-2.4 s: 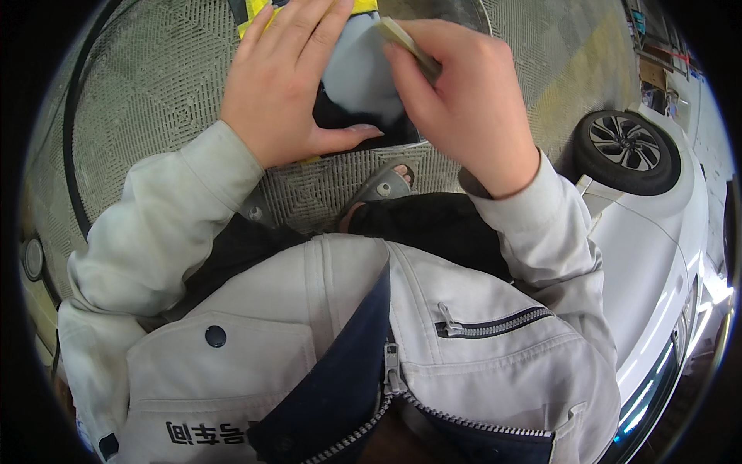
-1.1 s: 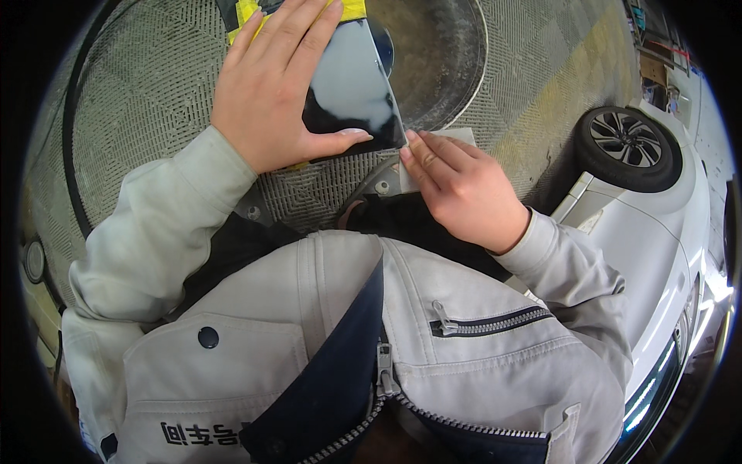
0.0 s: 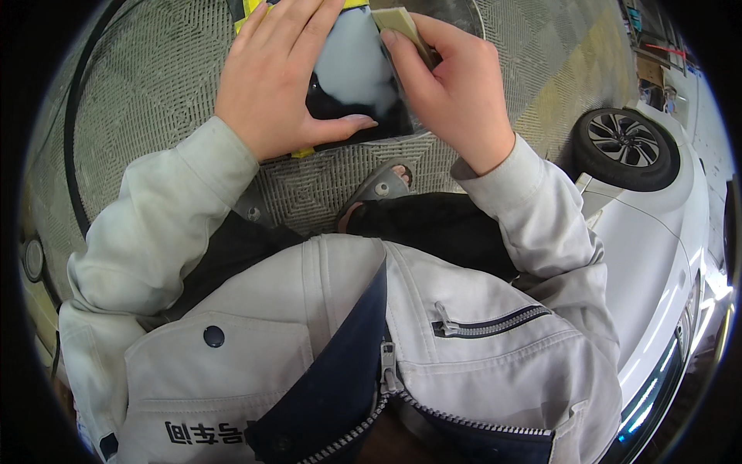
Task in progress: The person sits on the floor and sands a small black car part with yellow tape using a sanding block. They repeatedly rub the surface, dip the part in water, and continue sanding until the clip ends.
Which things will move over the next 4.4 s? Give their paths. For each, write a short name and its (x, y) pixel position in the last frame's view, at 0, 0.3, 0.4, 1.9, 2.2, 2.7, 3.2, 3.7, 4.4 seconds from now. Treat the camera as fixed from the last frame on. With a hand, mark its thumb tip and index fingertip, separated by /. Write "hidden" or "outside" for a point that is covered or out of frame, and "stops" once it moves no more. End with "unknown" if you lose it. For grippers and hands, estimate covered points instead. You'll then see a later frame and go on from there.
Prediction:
beige sanding block: (402, 31) (397, 19) (390, 14) (429, 123) (399, 48) hidden hidden hidden hidden
black car part with grey patch: (339, 72) (337, 69) (338, 67) (330, 72) (323, 76) (327, 74) (332, 76) (334, 73) (337, 71)
left hand: (352, 116)/outside (359, 123)/outside (353, 115)/outside (348, 121)/(358, 13) (341, 127)/(366, 31) (355, 133)/(373, 37) (362, 137)/(380, 37) (363, 134)/(382, 35) (364, 128)/(381, 31)
right hand: (387, 41)/(386, 26) (392, 15)/(392, 18) (383, 12)/(387, 15) (447, 137)/(435, 120) (388, 34)/(388, 34) (311, 58)/(302, 57) (321, 50)/(313, 49) (319, 42)/(310, 41) (320, 37)/(309, 37)

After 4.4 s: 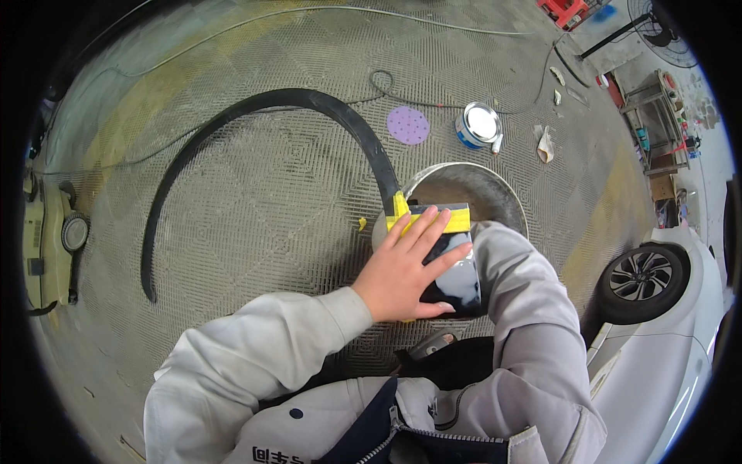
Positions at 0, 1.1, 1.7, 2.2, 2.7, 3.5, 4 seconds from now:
beige sanding block: hidden (524, 260) (474, 245) (500, 239) (492, 238) (478, 237) (448, 230)
left hand: (448, 306)/(472, 244) (447, 272)/(482, 213) (446, 182)/(438, 155) (451, 183)/(442, 159) (449, 182)/(442, 158) (449, 184)/(442, 158) (441, 179)/(440, 158)
right hand: (409, 218)/(398, 214) (524, 258)/(519, 244) (460, 250)/(464, 232) (485, 237)/(488, 223) (504, 220)/(509, 238) (471, 240)/(461, 226) (443, 232)/(431, 225)

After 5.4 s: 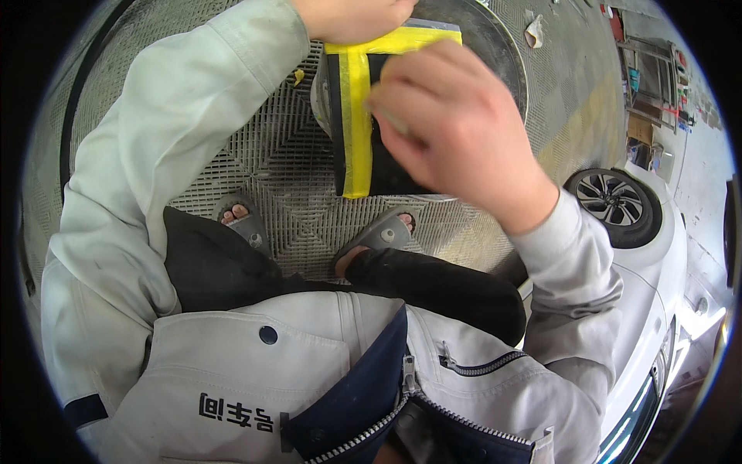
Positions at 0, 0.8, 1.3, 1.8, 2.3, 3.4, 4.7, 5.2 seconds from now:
beige sanding block: (394, 119) (394, 76) (407, 71) (442, 76) (471, 82) hidden hidden hidden
black car part with grey patch: (388, 116) (384, 121) (390, 118) (386, 122) (401, 116) (399, 109) (394, 97) (389, 91)
right hand: (397, 112)/(387, 100) (391, 72)/(386, 63) (395, 60)/(391, 49) (393, 48)/(388, 37) (461, 76)/(456, 65) (411, 184)/(393, 164) (393, 160)/(387, 138) (394, 153)/(384, 133)

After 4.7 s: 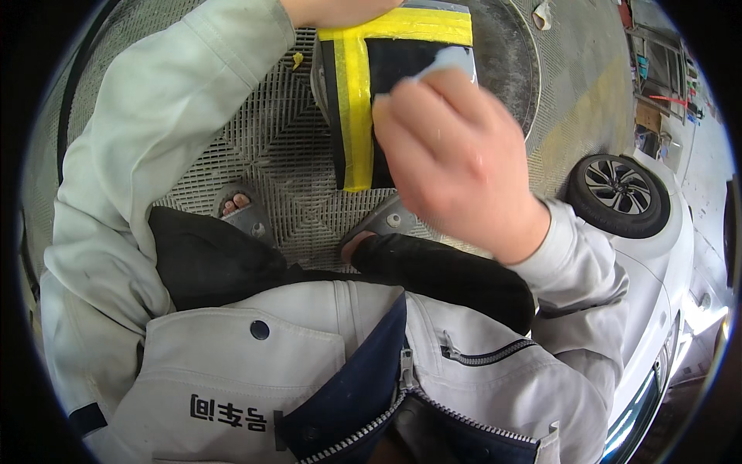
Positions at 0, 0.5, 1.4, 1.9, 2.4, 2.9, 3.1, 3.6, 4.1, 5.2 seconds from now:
beige sanding block: hidden hidden (492, 203) (521, 148) (455, 161) (447, 158) (453, 158) (459, 115) (406, 51) hidden
black car part with grey patch: (397, 79) (391, 72) (413, 101) (428, 100) (412, 93) (402, 95) (409, 94) (404, 95) (388, 108) (392, 130)
strip of yellow masking tape: (356, 104) (356, 104) (356, 104) (356, 104) (338, 88) (343, 90) (345, 89) (354, 89) (356, 97) (359, 108)
left hand: outside outside outside (310, 29)/(305, 3) (324, 3)/outside outside outside (331, 32)/outside (296, 74)/(276, 57) outside
right hand: (396, 147)/(389, 124) (397, 139)/(386, 118) (455, 212)/(494, 155) (493, 157)/(509, 119) (423, 183)/(444, 111) (420, 188)/(429, 109) (425, 183)/(436, 104) (424, 133)/(462, 97) (394, 47)/(407, 41) (381, 61)/(404, 63)

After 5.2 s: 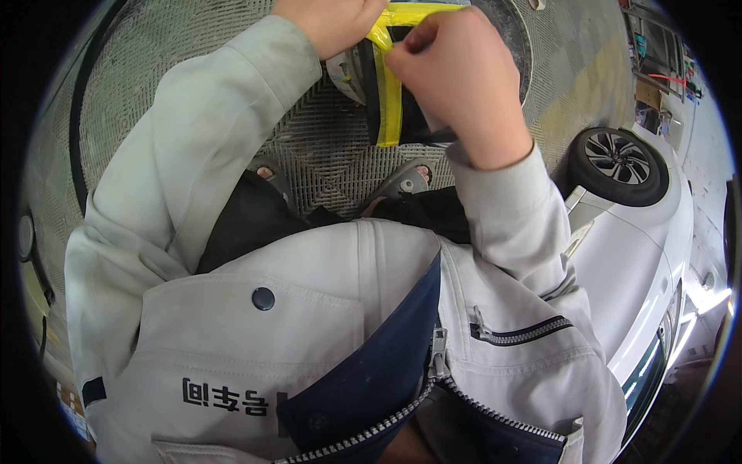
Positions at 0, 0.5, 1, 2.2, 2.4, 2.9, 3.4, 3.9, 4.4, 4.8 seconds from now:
beige sanding block: hidden (427, 129) (435, 133) (429, 101) (428, 71) (421, 115) (415, 152) (430, 151) (431, 94) (418, 118)
black car part with grey patch: (413, 99) (424, 74) (445, 82) (415, 61) (415, 47) (392, 86) (423, 83) (427, 81) (407, 61) (411, 65)
strip of yellow masking tape: (388, 81) (390, 82) (359, 178) hidden hidden hidden hidden hidden hidden (385, 29)
left hand: outside outside (437, 131)/(374, 150) outside outside outside outside (417, 12)/outside (413, 5)/outside (402, 9)/outside
right hand: (403, 44)/(420, 46) (405, 124)/(416, 123) (410, 132)/(424, 127) (402, 94)/(416, 96) (401, 64)/(415, 67) (400, 59)/(417, 63) (398, 149)/(408, 149) (407, 131)/(416, 127) (412, 103)/(421, 98) (397, 116)/(411, 117)

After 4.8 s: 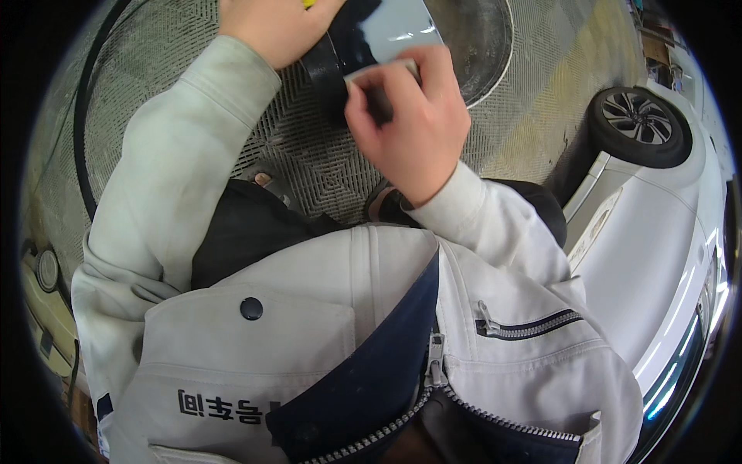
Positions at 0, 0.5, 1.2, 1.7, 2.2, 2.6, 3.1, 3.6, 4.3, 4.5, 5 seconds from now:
beige sanding block: (381, 88) (396, 127) (382, 79) (418, 87) (390, 47) (418, 78) (401, 80) (441, 80) hidden hidden hidden
black car part with grey patch: (373, 37) (386, 52) (366, 48) (379, 56) (362, 45) (375, 45) (371, 47) (371, 35) (346, 22) (342, 23) (337, 21)
right hand: (358, 92)/(372, 88) (383, 129)/(389, 124) (402, 109)/(392, 97) (411, 100)/(395, 85) (395, 91)/(386, 77) (423, 101)/(412, 84) (386, 92)/(399, 81) (412, 82)/(426, 80) (366, 105)/(376, 97) (367, 97)/(375, 90) (416, 109)/(428, 101)

